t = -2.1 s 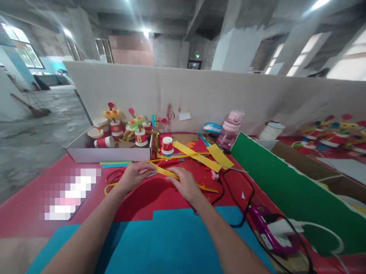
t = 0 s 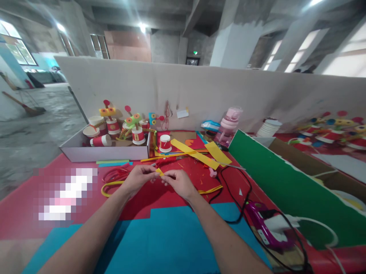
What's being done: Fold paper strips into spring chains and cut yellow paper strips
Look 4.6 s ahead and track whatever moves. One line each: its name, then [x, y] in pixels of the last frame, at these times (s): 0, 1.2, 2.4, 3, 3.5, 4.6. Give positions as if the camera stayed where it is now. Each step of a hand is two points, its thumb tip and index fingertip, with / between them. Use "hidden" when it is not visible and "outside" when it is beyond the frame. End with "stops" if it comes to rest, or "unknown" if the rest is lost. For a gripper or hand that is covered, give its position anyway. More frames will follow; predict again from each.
left hand: [160, 174]/[159, 176] [159, 177]/[158, 178] [160, 174]/[159, 175] [161, 173]/[159, 174] [159, 173]/[157, 175] [155, 167]/[152, 169]

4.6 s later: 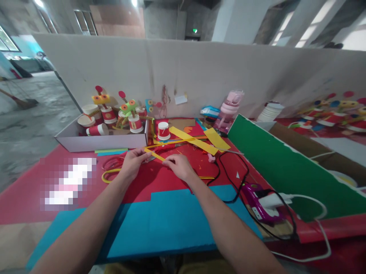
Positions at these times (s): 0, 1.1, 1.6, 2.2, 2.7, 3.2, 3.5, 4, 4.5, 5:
narrow folded yellow paper strip: [162, 160] [161, 159] [160, 159] [161, 159] [161, 159] [163, 160] [164, 160] [163, 132] [178, 146] [176, 151]
left hand: [153, 153]/[150, 156] [162, 159]/[160, 164] [161, 160]/[158, 163] [156, 155]/[153, 160] [159, 157]/[158, 161] [150, 152]/[149, 154] [145, 148]/[143, 152] [142, 146]/[138, 147] [157, 156]/[152, 158] [155, 152]/[153, 162]
right hand: [163, 161]/[163, 166] [162, 161]/[161, 165] [161, 161]/[161, 167] [160, 162]/[161, 168] [160, 160]/[159, 163] [163, 161]/[165, 165] [165, 162]/[168, 165] [154, 161]/[155, 166] [164, 150]/[161, 154] [159, 149]/[159, 161]

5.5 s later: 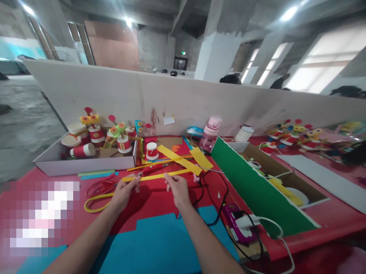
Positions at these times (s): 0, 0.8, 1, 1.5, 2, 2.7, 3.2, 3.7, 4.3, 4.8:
narrow folded yellow paper strip: [158, 176] [145, 184] [144, 184] [143, 183] [140, 190] [163, 180] [142, 188] [142, 189] [131, 177] [149, 186]
left hand: [139, 177]/[136, 189] [142, 179]/[139, 189] [141, 179]/[137, 189] [140, 177]/[138, 186] [147, 183]/[145, 194] [132, 172]/[131, 185] [151, 187]/[146, 197] [147, 182]/[145, 194] [133, 173]/[133, 184] [144, 179]/[142, 191]
right hand: [166, 173]/[166, 183] [167, 175]/[166, 184] [175, 172]/[173, 181] [156, 180]/[156, 181] [151, 182]/[150, 190] [170, 173]/[170, 178] [154, 180]/[153, 188] [154, 180]/[153, 188] [175, 171]/[172, 178] [156, 179]/[156, 190]

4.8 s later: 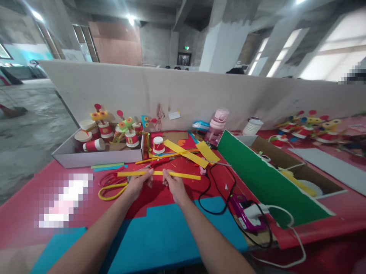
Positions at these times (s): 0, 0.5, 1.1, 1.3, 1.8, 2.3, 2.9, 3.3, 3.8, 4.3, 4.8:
narrow folded yellow paper strip: [159, 173] [171, 169] [160, 182] [161, 183] [161, 181] [158, 182] [138, 158] [126, 164] stops
thin folded yellow paper strip: [166, 156] [166, 156] [166, 156] [168, 154] [168, 167] [148, 161] [139, 166] stops
wide yellow paper strip: [186, 154] [186, 154] [186, 154] [186, 154] [186, 154] [186, 154] [186, 154] [188, 154] [173, 160] [160, 179] [159, 186]
left hand: [153, 170]/[151, 181] [135, 162]/[134, 171] [152, 158]/[154, 160] [153, 157]/[154, 159] [155, 172]/[156, 175] [139, 167]/[138, 168] [138, 157]/[139, 159] [187, 154]/[188, 153] [173, 165]/[176, 163] [156, 183]/[156, 185] [150, 191]/[151, 193]
right hand: [164, 170]/[165, 180] [176, 165]/[176, 175] [163, 174]/[166, 176] [170, 167]/[167, 173] [175, 165]/[170, 170] [172, 167]/[164, 171] [162, 176]/[158, 183] [169, 178]/[165, 184] [156, 214]/[160, 218] [166, 188]/[161, 180] [166, 191]/[163, 188]

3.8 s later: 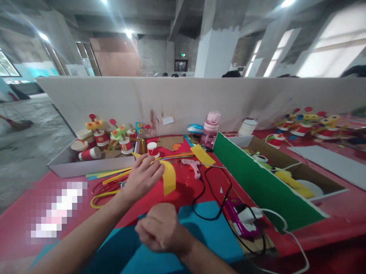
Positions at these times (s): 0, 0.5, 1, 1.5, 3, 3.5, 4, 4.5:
wide yellow paper strip: [165, 165] [153, 185] [152, 192] [154, 192] [154, 191] [155, 191] [155, 190] [152, 191]
left hand: [161, 171]/[164, 168] [147, 190]/[147, 191] [142, 198]/[144, 199] [143, 196]/[144, 198] [142, 190]/[145, 192] stops
right hand: [140, 221]/[145, 225] [157, 193]/[152, 185] [158, 197]/[156, 194] [160, 194]/[161, 193] [157, 188]/[161, 186] [157, 187]/[161, 185] [158, 187]/[161, 185] [153, 196]/[153, 194]

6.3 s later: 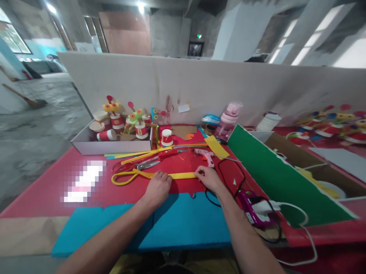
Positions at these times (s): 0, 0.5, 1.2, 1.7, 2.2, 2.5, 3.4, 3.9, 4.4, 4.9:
right hand: [194, 173]/[196, 176] [193, 173]/[196, 177] [193, 176]/[196, 178] [194, 173]/[195, 176] [194, 174]/[195, 175] [195, 174]/[196, 175] [177, 192]/[175, 178] [195, 183]/[195, 174] [186, 191]/[185, 179] [175, 176]/[174, 174]

